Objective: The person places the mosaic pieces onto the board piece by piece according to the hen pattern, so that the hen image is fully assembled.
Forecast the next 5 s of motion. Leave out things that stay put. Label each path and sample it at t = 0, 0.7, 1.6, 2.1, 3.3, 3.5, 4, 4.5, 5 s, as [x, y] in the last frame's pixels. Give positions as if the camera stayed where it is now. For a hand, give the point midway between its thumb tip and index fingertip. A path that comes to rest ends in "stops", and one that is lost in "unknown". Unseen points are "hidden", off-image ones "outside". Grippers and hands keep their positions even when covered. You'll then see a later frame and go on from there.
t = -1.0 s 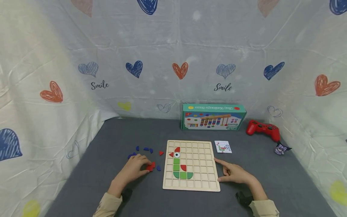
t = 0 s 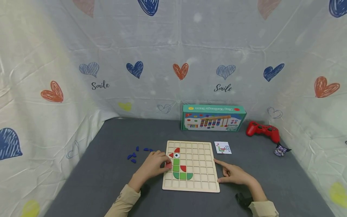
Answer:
red square mosaic tile: [169, 166] [180, 167] [189, 168] stops
left hand: [169, 167] [180, 169] [189, 168] [190, 169] [181, 168] [177, 167] [163, 167] [156, 169] [153, 171]

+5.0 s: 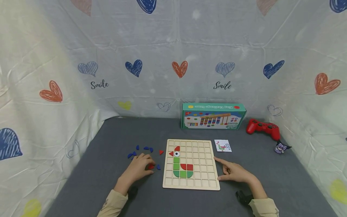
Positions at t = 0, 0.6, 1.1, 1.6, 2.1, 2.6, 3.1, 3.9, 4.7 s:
red quarter-circle mosaic tile: [151, 166] [148, 170] [148, 171] [151, 172] [155, 172] [165, 169] [173, 168] [183, 167] [192, 168]
left hand: [153, 170] [149, 173] [147, 173] [151, 173] [155, 173] [165, 170] [172, 169] [185, 168] [191, 167]

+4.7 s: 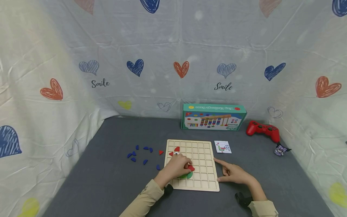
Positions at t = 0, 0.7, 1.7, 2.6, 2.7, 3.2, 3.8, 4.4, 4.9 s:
left hand: [191, 168] [189, 168] [194, 169] [190, 166] [188, 165] [180, 164] [166, 163] [149, 161] [137, 160]

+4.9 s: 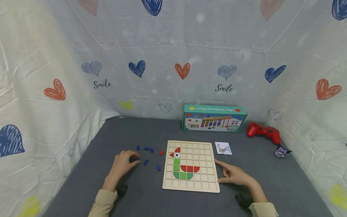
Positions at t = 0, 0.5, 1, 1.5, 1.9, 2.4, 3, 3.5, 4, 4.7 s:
blue semicircle mosaic tile: [130, 156] [130, 156] [127, 155] [126, 156] [126, 156] [133, 157] [146, 159] [158, 160] [169, 160] [181, 160]
left hand: [138, 160] [134, 158] [127, 156] [125, 158] [127, 158] [134, 158] [147, 160] [159, 161] [170, 161] [182, 161]

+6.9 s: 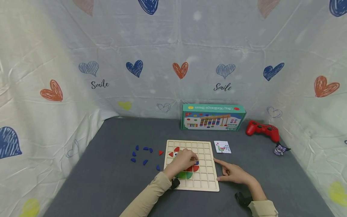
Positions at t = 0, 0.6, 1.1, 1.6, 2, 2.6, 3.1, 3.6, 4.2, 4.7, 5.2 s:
blue semicircle mosaic tile: [133, 160] [133, 160] [133, 160] [133, 160] [133, 160] [134, 160] [134, 161] [134, 159] [136, 158] [144, 158] [156, 157]
left hand: [196, 161] [189, 160] [178, 159] [164, 160] [153, 158] [141, 162] [132, 164] [132, 162] [135, 161] [144, 160] [155, 159]

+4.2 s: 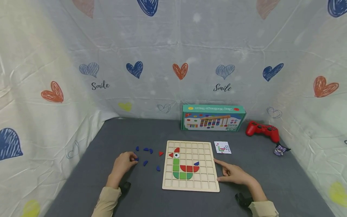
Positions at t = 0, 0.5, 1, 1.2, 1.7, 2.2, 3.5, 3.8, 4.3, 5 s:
blue semicircle mosaic tile: [136, 159] [144, 159] [156, 158] [161, 159] [171, 158] [181, 158] [198, 157] [201, 155] stops
left hand: [135, 161] [144, 161] [155, 160] [160, 160] [171, 160] [180, 159] [197, 157] [200, 157] stops

